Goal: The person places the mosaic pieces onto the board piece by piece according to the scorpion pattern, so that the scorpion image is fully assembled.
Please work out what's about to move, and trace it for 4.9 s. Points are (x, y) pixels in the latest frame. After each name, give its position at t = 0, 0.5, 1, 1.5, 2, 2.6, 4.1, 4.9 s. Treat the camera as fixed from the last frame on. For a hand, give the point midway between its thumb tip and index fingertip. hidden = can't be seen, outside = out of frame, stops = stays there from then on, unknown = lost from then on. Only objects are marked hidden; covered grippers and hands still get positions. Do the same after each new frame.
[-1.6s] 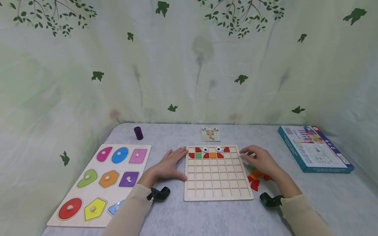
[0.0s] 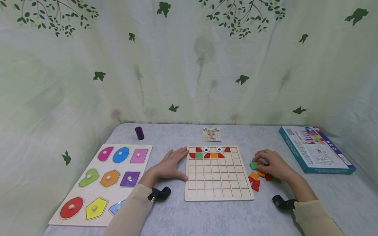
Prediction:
green square tile: (253, 166) (253, 166) (249, 161) (237, 157) (227, 156) (216, 158) (207, 161) (207, 162)
right hand: (248, 165) (248, 163) (243, 159) (231, 156) (222, 156) (211, 158) (203, 162) (209, 166)

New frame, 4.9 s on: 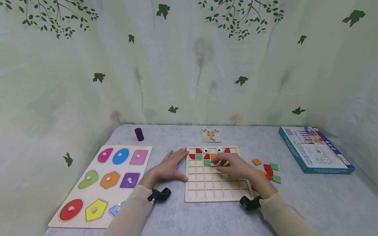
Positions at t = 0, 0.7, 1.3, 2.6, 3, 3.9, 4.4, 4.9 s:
orange square tile: (256, 161) (256, 161) (256, 161) (254, 161) (251, 158) (232, 158) (221, 160) (216, 162)
right hand: (209, 166) (231, 158) (243, 159) (246, 162) (242, 158) (225, 159) (215, 161) (210, 162)

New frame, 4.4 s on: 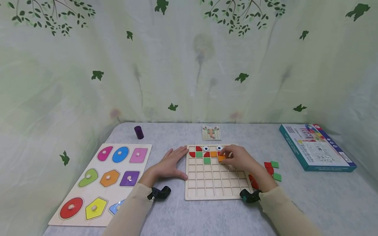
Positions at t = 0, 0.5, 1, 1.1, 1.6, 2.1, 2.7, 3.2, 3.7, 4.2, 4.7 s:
orange square tile: (221, 158) (216, 160) stops
right hand: (215, 159) (210, 160) (209, 160) (209, 160) (210, 160) (218, 159) (241, 155) (253, 154) (260, 159) (265, 163) (265, 165)

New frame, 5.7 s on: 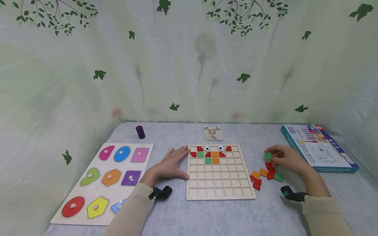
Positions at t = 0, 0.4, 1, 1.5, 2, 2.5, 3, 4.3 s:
green square tile: (268, 156) (259, 156) (244, 158) (233, 159) (226, 159) (224, 160) stops
right hand: (260, 157) (252, 156) (238, 158) (227, 159) (221, 159) (219, 161) (219, 161) (238, 157)

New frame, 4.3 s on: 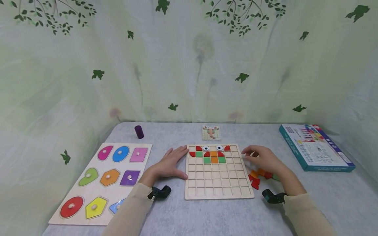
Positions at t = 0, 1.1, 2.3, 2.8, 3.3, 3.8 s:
orange square tile: (261, 172) (261, 171) (259, 164) (250, 161) (237, 160) (226, 164)
right hand: (237, 156) (251, 171) (251, 164) (244, 161) (232, 160) (221, 164)

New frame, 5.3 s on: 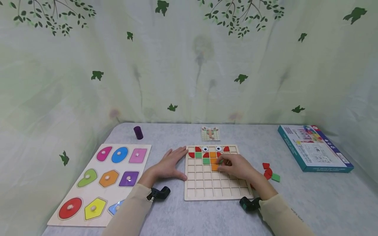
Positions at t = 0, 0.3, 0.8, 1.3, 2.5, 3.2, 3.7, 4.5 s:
red quarter-circle tile: (266, 166) (266, 166) (266, 166) (266, 166) (261, 162) (248, 156) (238, 156) (219, 163)
right hand: (211, 167) (216, 164) (240, 156) (255, 163) (254, 162) (242, 156) (233, 157) (215, 165)

